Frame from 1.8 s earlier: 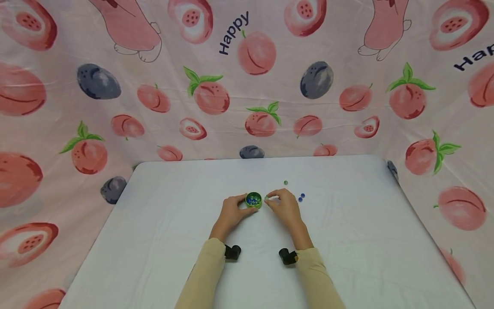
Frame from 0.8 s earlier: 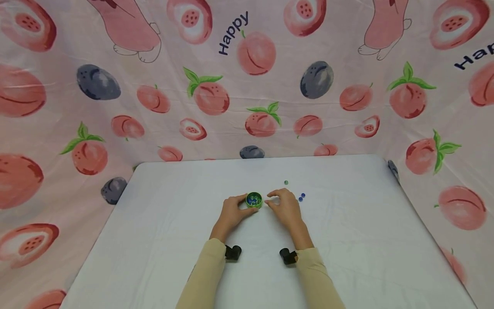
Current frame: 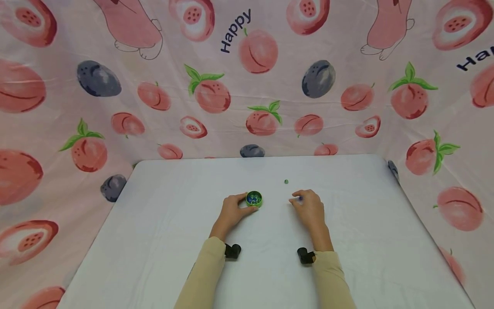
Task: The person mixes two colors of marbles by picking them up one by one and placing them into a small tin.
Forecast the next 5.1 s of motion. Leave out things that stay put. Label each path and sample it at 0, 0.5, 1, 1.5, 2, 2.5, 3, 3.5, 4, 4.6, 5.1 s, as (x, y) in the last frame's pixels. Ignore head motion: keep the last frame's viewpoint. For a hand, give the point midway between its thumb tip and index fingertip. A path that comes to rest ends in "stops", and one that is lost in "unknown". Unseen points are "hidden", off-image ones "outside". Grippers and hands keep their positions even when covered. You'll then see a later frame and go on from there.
blue glass marble: (300, 198) (300, 198) (301, 198) (300, 196) (293, 196) (274, 196) (258, 197) hidden hidden hidden hidden
right hand: (282, 197) (290, 198) (292, 199) (291, 198) (284, 196) (265, 197) (250, 198) (247, 197) (258, 196) (282, 193) (294, 193)

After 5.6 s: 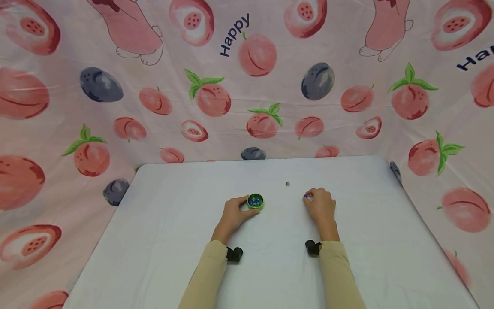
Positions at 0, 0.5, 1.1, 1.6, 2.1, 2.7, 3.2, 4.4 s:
blue glass marble: (305, 197) (302, 195) (283, 194) (264, 196) (255, 200) hidden hidden hidden
right hand: (297, 197) (294, 196) (275, 194) (255, 197) (246, 200) (251, 198) (262, 194) (279, 185)

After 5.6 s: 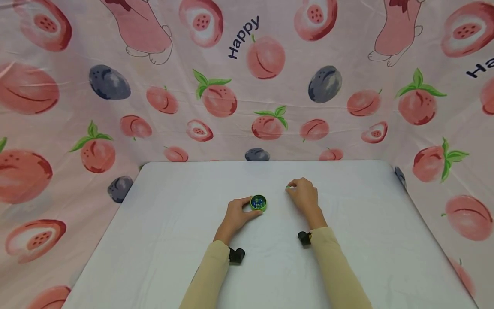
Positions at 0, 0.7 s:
green glass marble: (287, 187) (269, 197)
right hand: (278, 188) (261, 196)

